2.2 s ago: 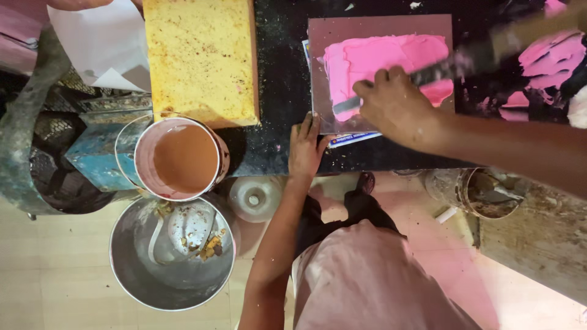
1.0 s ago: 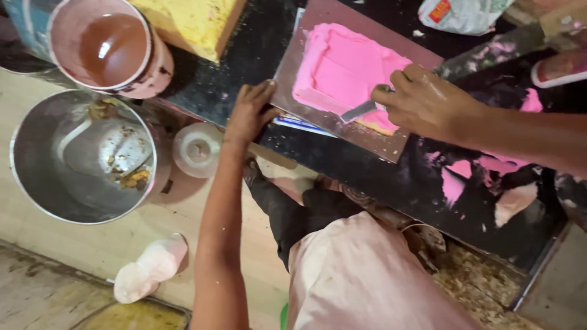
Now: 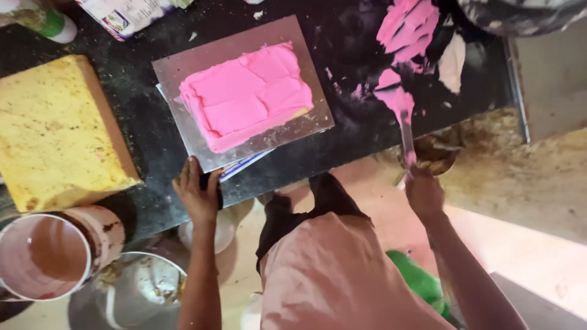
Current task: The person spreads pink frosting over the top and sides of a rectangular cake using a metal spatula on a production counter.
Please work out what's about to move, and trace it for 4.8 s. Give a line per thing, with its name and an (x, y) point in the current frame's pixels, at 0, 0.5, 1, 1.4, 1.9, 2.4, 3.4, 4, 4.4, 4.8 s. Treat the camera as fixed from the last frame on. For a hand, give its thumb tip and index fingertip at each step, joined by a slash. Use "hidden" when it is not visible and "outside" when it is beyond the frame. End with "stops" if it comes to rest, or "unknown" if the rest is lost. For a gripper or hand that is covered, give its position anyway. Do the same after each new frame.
long metal spatula with wooden handle: (415, 181) (352, 51) (315, 41) (373, 153) (395, 173) (409, 151) (407, 99) (407, 121) (412, 94) (408, 100)
pink frosted cake on silver board: (246, 95) (240, 85) (239, 92) (231, 106) (226, 104) stops
left hand: (218, 174)/(193, 160) (206, 171)/(172, 166) (158, 164)/(188, 148) (134, 117)/(154, 108) (185, 181)/(160, 162) (187, 185)/(163, 168) (195, 174)/(171, 158) (193, 170)/(169, 153) (193, 170)/(166, 156) (198, 171)/(169, 156)
right hand: (408, 180)/(411, 169) (343, 44)/(333, 30) (302, 33)/(300, 25) (362, 128)/(361, 107) (393, 160)/(397, 153) (401, 144)/(407, 146) (400, 109)/(397, 95) (404, 126)/(408, 101) (409, 102)/(405, 87) (407, 110)/(396, 88)

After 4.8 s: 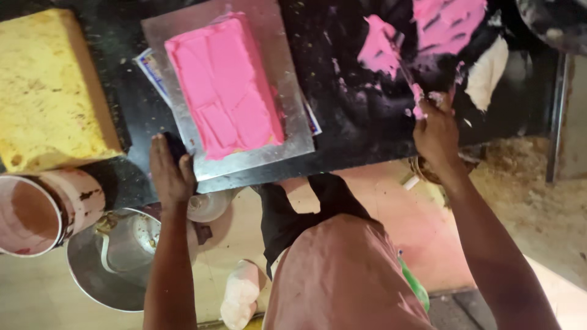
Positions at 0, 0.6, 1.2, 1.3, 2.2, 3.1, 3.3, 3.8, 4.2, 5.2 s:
long metal spatula with wooden handle: (426, 110) (249, 90) (185, 82) (163, 47) (216, 42) (390, 112) (420, 103) (383, 126) (241, 103) (275, 117)
left hand: (188, 155)/(160, 135) (212, 182)/(187, 154) (213, 186)/(193, 151) (212, 186)/(192, 151) (213, 184)/(193, 150) (210, 179)/(182, 147) (213, 178)/(183, 147) (214, 175)/(183, 143) (212, 177)/(182, 142) (207, 181)/(178, 148)
right hand: (423, 120)/(415, 94) (253, 110)/(228, 98) (191, 122)/(195, 117) (175, 93)/(178, 89) (195, 101)/(200, 91) (388, 105)/(382, 85) (414, 108)/(408, 90) (374, 131)/(363, 108) (214, 150)/(211, 136) (232, 160)/(234, 156)

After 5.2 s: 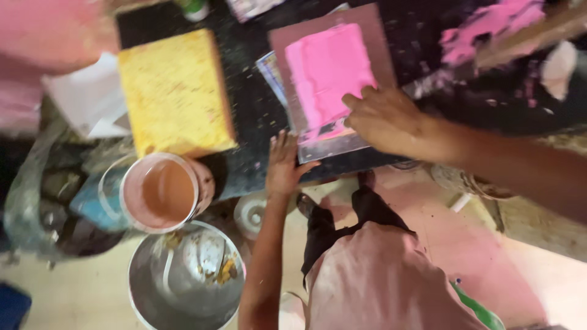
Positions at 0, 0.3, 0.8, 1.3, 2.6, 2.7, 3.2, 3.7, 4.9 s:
long metal spatula with wooden handle: (425, 86) (497, 102) (534, 117) (409, 71) (382, 22) (394, 41) (442, 51) (522, 101) hidden
left hand: (318, 166)/(295, 136) (319, 163)/(295, 134) (315, 161)/(291, 130) (316, 159)/(290, 127) (316, 163)/(288, 132) (314, 163)/(287, 132) (307, 169)/(276, 141) (308, 150)/(281, 131) (293, 165)/(293, 160)
right hand: (374, 129)/(372, 128) (483, 91)/(481, 79) (510, 108)/(503, 93) (362, 120)/(361, 114) (345, 73)/(343, 70) (360, 102)/(346, 93) (410, 122)/(413, 115) (521, 108)/(512, 95) (370, 15)/(368, 14)

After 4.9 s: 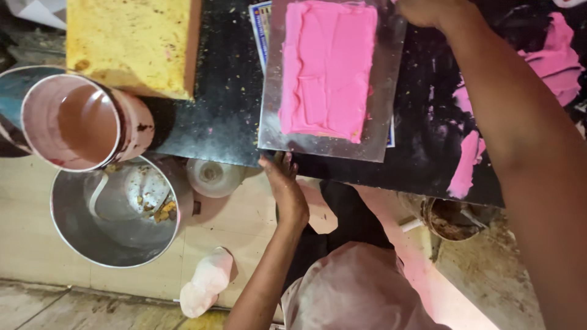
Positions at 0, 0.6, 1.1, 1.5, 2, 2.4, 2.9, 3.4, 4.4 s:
long metal spatula with wooden handle: hidden (467, 149) (472, 234) (445, 205) (479, 196) (509, 177) (463, 178) (508, 150) (507, 148)
pink frosted cake on silver board: (329, 72) (369, 76) (352, 79) stops
left hand: (261, 164)/(267, 151) (248, 28)/(269, 30) (324, 173)/(331, 159) (393, 178)/(417, 167) (400, 162)/(426, 150) (387, 192)/(403, 171) (357, 190)/(367, 165) (331, 183)/(334, 160) (312, 183)/(315, 158)
right hand: (409, 9)/(408, 5) (456, 125)/(468, 113) (476, 212)/(484, 201) (451, 194)/(458, 181) (477, 190)/(507, 166) (517, 165)/(533, 152) (465, 168)/(468, 153) (512, 140)/(538, 125) (497, 151)/(509, 134)

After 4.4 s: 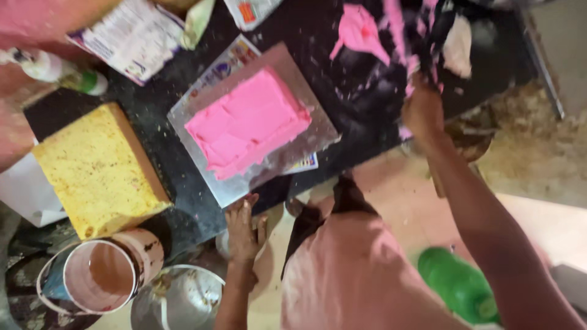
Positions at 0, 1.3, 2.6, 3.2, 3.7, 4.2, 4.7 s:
long metal spatula with wooden handle: (417, 92) (409, 78) (442, 90) (433, 128) (408, 137) (215, 119) (199, 99)
left hand: (268, 218)/(250, 200) (400, 137)/(399, 132) (410, 160)/(407, 142) (224, 211)/(201, 203) (241, 209)/(208, 191) (235, 205)/(204, 189) (233, 205)/(203, 189)
right hand: (411, 99)/(410, 81) (409, 72)/(412, 55) (440, 80)/(453, 58) (422, 121)/(412, 106) (391, 137)/(390, 118) (214, 157)/(213, 151) (203, 128)/(205, 122)

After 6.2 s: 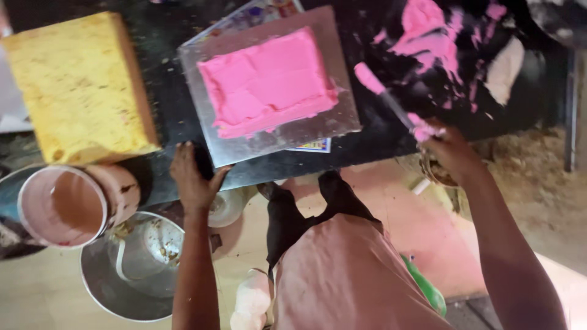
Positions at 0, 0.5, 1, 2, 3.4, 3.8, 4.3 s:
long metal spatula with wooden handle: (429, 138) (272, 80) (241, 60) (243, 7) (446, 116) (381, 159) (372, 80)
pink frosted cake on silver board: (267, 82) (267, 82) (267, 82) (267, 82) (267, 82) (280, 93) (263, 97)
left hand: (229, 167)/(186, 143) (227, 174)/(187, 148) (222, 174)/(185, 148) (223, 172)/(184, 146) (198, 142)/(184, 131) (193, 120)/(201, 123) (212, 159)/(197, 158)
right hand: (417, 136)/(411, 123) (239, 132)/(241, 126) (222, 111)/(226, 105) (220, 66)/(221, 54) (427, 115)/(414, 101) (378, 141)/(374, 141) (348, 47)/(345, 41)

